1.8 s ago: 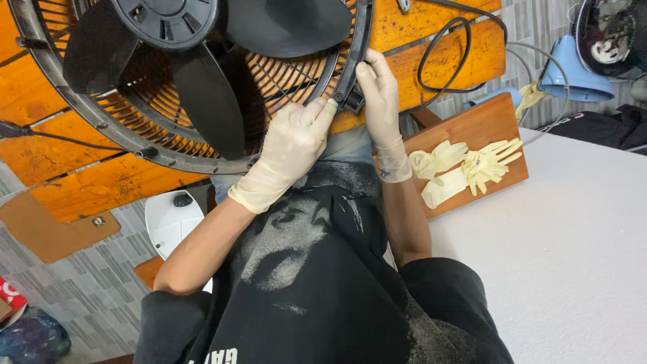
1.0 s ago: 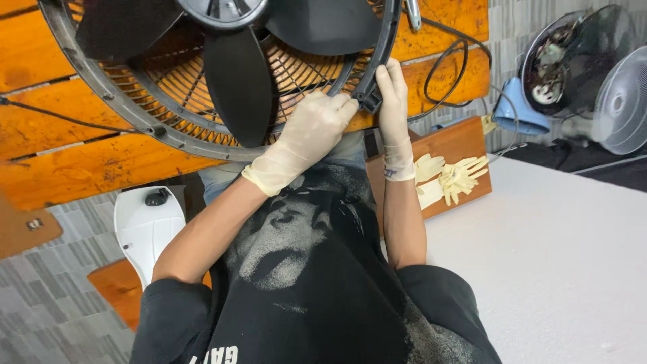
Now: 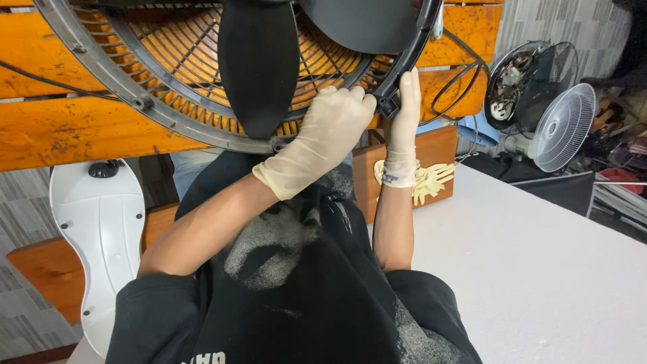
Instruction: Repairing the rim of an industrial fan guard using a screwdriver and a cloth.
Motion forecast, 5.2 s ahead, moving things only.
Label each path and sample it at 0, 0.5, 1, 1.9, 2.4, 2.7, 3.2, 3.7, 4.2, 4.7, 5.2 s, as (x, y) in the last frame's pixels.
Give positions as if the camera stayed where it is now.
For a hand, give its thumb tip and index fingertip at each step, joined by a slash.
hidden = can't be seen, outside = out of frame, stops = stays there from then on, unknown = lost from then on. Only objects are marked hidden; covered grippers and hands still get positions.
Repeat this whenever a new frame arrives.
left hand: (358, 104)/(363, 107) (353, 113)/(360, 120) (352, 115)/(360, 119) (353, 118)/(360, 117) (351, 123)/(358, 116) (367, 110)/(365, 117) (348, 112)/(354, 117) (349, 121)/(352, 119) (352, 115)/(357, 118) (357, 116)/(362, 115) (367, 111)/(373, 107)
right hand: (410, 77)/(414, 65) (406, 75)/(412, 62) (406, 75)/(410, 62) (406, 75)/(409, 63) (410, 72)/(394, 65) (411, 72)/(395, 71) stops

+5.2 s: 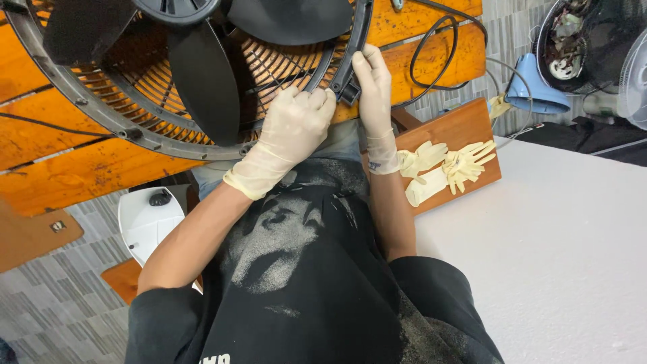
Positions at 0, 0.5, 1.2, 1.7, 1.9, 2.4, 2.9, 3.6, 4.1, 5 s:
left hand: (319, 99)/(327, 94) (305, 113)/(313, 105) (316, 102)/(325, 94) (310, 105)/(315, 105) (322, 102)/(323, 100) (322, 96)/(322, 97) (296, 107)/(311, 104) (324, 97)/(329, 90) (322, 106)/(321, 107) (285, 101)/(290, 101)
right hand: (357, 55)/(350, 54) (355, 59)/(350, 57) (355, 57)/(349, 59) (356, 57)/(346, 57) (353, 52)/(342, 55) (350, 45)/(339, 54) (374, 63)/(376, 51) (375, 56)/(375, 44) (382, 64)/(387, 52) (389, 64)/(390, 49)

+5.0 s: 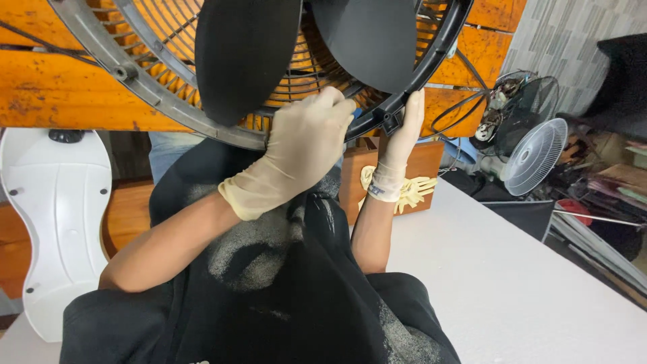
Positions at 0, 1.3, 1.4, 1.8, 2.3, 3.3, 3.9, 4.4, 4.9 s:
blue cloth: hidden (286, 184) (270, 188) (210, 169) (214, 167) (204, 158) (214, 146) (230, 145) (228, 145)
light blue toothbrush: (453, 48) hidden hidden hidden hidden (266, 158) (425, 128) (405, 126) (373, 122)
left hand: (347, 111)/(349, 111) (287, 194)/(292, 185) (265, 199)/(268, 190) (212, 163)/(213, 156) (219, 157)/(222, 151) (145, 127)/(148, 106) (298, 149)/(299, 137) (327, 150)/(329, 152) (325, 149)/(325, 152)
right hand: (421, 100)/(422, 84) (417, 106)/(408, 85) (411, 115)/(405, 89) (405, 127)/(379, 139) (471, 99)/(448, 97) (300, 179)/(284, 175) (462, 145)/(464, 163) (429, 129)/(455, 141) (380, 98)/(427, 99)

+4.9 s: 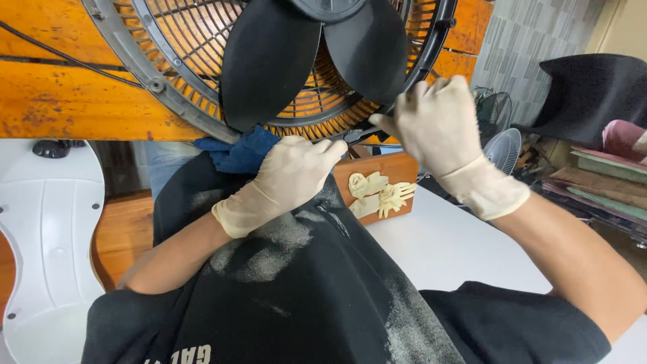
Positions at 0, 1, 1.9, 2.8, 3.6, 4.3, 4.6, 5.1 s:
blue cloth: (243, 152) (244, 152) (251, 154) (254, 157) (248, 152) (251, 151) (251, 152) (274, 160)
light blue toothbrush: (370, 130) (382, 115) hidden hidden (395, 131) (398, 132) (396, 133) (366, 142)
left hand: (332, 154)/(333, 157) (339, 151)/(334, 151) (340, 154)/(337, 149) (342, 154)/(338, 151) (341, 155)/(342, 146) (339, 154)/(344, 145) (338, 152)/(343, 143) (303, 184)/(301, 172)
right hand: (381, 109)/(420, 109) (397, 77)/(404, 81) (397, 72)/(400, 75) unknown

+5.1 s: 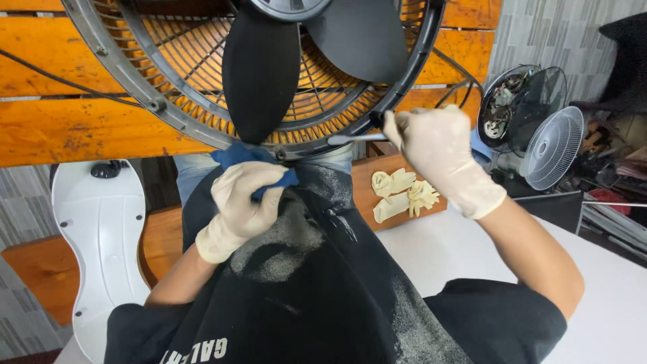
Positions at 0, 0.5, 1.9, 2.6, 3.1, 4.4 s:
blue cloth: (253, 164) (266, 164) (263, 172) (248, 165) (249, 166) (257, 168)
light blue toothbrush: (362, 138) (365, 137) (349, 148) (312, 154) (324, 160) (339, 165)
left hand: (282, 185)/(282, 173) (268, 165)/(267, 159) (265, 176)/(263, 167) (250, 166)/(246, 161) (247, 170)/(245, 159) (254, 173)/(256, 162)
right hand: (392, 116)/(410, 135) (393, 125)/(410, 137) (377, 126)/(403, 151) (327, 152)/(357, 153) (356, 176)/(350, 153) (378, 183)/(370, 175)

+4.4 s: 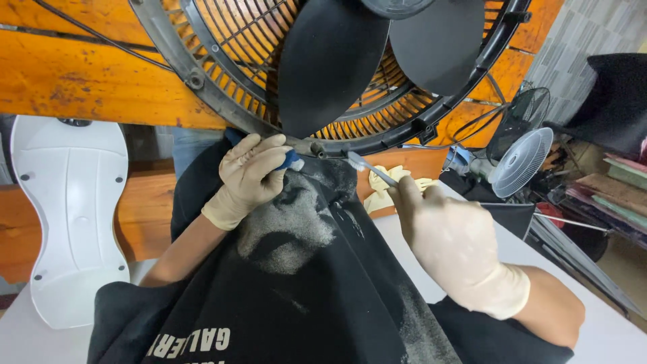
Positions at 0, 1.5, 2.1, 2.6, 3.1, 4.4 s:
blue cloth: (287, 160) (283, 160) (101, 155) (211, 148) (206, 134) (208, 137)
light blue toothbrush: (377, 173) (393, 186) (194, 175) (398, 174) (355, 164) (359, 201)
left hand: (284, 166)/(286, 153) (278, 165)/(277, 152) outside/(7, 138) (252, 177)/(259, 178) (294, 166)/(294, 154) (282, 162)/(284, 154)
right hand: (416, 200)/(409, 191) (411, 200)/(422, 186) (235, 201)/(206, 182) (412, 210)/(404, 175) (396, 204)/(371, 163) (414, 240)/(383, 204)

